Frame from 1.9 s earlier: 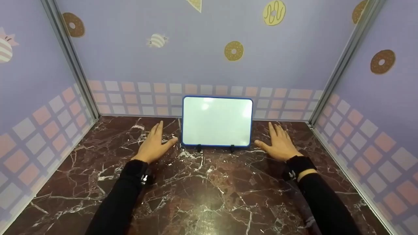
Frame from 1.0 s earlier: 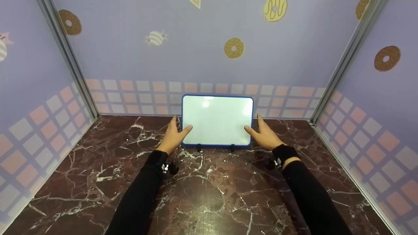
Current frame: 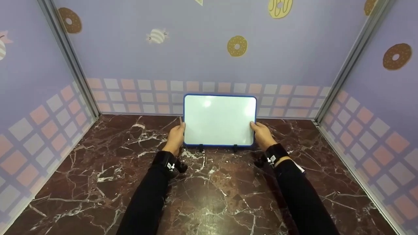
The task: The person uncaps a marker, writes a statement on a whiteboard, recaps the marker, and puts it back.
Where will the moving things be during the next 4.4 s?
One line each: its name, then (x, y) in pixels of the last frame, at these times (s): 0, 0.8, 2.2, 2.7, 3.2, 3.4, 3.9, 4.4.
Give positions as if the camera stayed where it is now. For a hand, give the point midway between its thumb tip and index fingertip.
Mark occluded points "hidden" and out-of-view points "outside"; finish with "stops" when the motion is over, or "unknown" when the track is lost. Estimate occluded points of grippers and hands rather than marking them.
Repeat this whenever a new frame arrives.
blue-framed whiteboard with stand: (219, 121) (219, 122) (220, 131) (221, 135) (221, 138) (221, 140) (222, 143) (222, 145)
left hand: (182, 122) (183, 124) (182, 134) (182, 137) (183, 141) (182, 142) (183, 146) (183, 148)
right hand: (249, 120) (248, 123) (249, 131) (251, 135) (252, 138) (252, 139) (253, 142) (253, 145)

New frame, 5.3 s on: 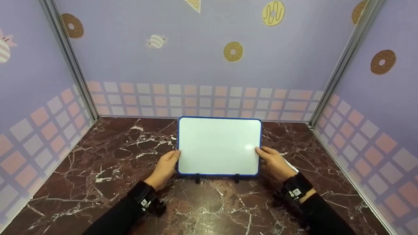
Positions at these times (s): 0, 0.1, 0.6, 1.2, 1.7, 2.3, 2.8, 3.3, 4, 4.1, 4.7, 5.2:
white marker with blue end: (290, 165) (289, 164) (286, 160) (282, 157) (283, 160) (279, 142) (275, 136) (261, 139) (240, 143) (237, 144) (226, 147) (225, 147)
blue marker cap: hidden hidden hidden (274, 153) (275, 153) (274, 132) (270, 124) (257, 127) (233, 132) (231, 132) (219, 136) (219, 137)
left hand: (181, 150) (181, 150) (181, 150) (181, 150) (181, 150) (181, 150) (181, 150) (181, 150) (181, 151) (181, 151) (180, 150) (170, 140)
right hand: (251, 146) (254, 144) (269, 144) (279, 155) (280, 160) (276, 142) (273, 136) (259, 140) (237, 144) (235, 144) (225, 148) (224, 148)

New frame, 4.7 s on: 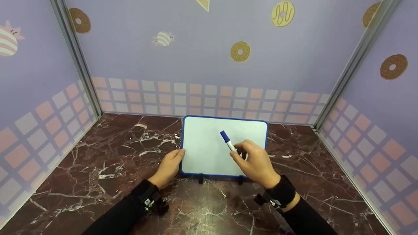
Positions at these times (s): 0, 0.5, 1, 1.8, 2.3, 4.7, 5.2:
white marker with blue end: (233, 148) (232, 148) (232, 148) (227, 158) (227, 159) (259, 140) (251, 142)
blue marker cap: (225, 136) (224, 137) (224, 137) (217, 149) (211, 149) (185, 131) (193, 137)
left hand: (184, 149) (174, 138) (180, 124) (215, 141) (216, 151) (187, 129) (192, 135)
right hand: (230, 149) (229, 149) (229, 149) (224, 156) (224, 158) (254, 139) (248, 142)

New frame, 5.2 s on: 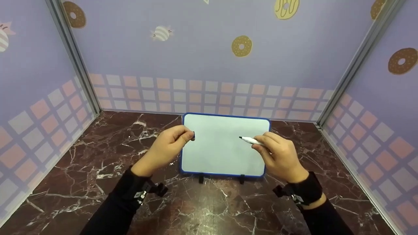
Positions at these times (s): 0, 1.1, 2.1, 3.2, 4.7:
white marker with blue end: (253, 141) (255, 140) (256, 140) (242, 150) (222, 163)
blue marker cap: (193, 136) (175, 132) (148, 140) (146, 147) (145, 149)
left hand: (191, 134) (179, 130) (148, 139) (147, 146) (212, 160)
right hand: (250, 141) (252, 140) (254, 140) (240, 149) (220, 162)

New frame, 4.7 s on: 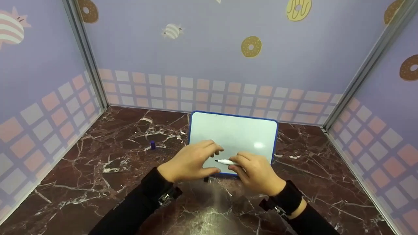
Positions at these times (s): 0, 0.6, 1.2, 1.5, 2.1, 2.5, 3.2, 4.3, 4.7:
white marker with blue end: (229, 163) (228, 164) (230, 164) (233, 160) (241, 161) (245, 164) (246, 164) (250, 155) (253, 152)
left hand: (219, 159) (222, 161) (220, 161) (219, 157) (222, 159) (226, 163) (227, 163) (189, 122) (189, 126)
right hand: (227, 161) (226, 162) (227, 162) (231, 159) (234, 160) (234, 162) (235, 162) (239, 152) (243, 147)

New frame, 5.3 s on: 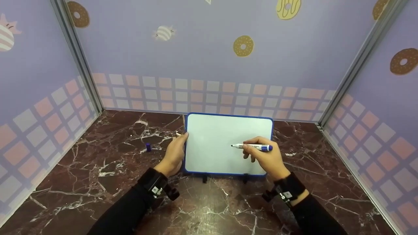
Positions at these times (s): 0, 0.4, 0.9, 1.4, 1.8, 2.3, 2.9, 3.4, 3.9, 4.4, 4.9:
blue-framed whiteboard with stand: (228, 145) (233, 146) (239, 148) stops
white marker with blue end: (252, 147) (253, 147) (248, 147) (237, 143) (232, 140) (230, 140) (227, 142) stops
left hand: (186, 131) (190, 136) (203, 142) stops
right hand: (241, 142) (241, 142) (236, 143) (226, 139) (221, 137) (219, 136) (217, 139) stops

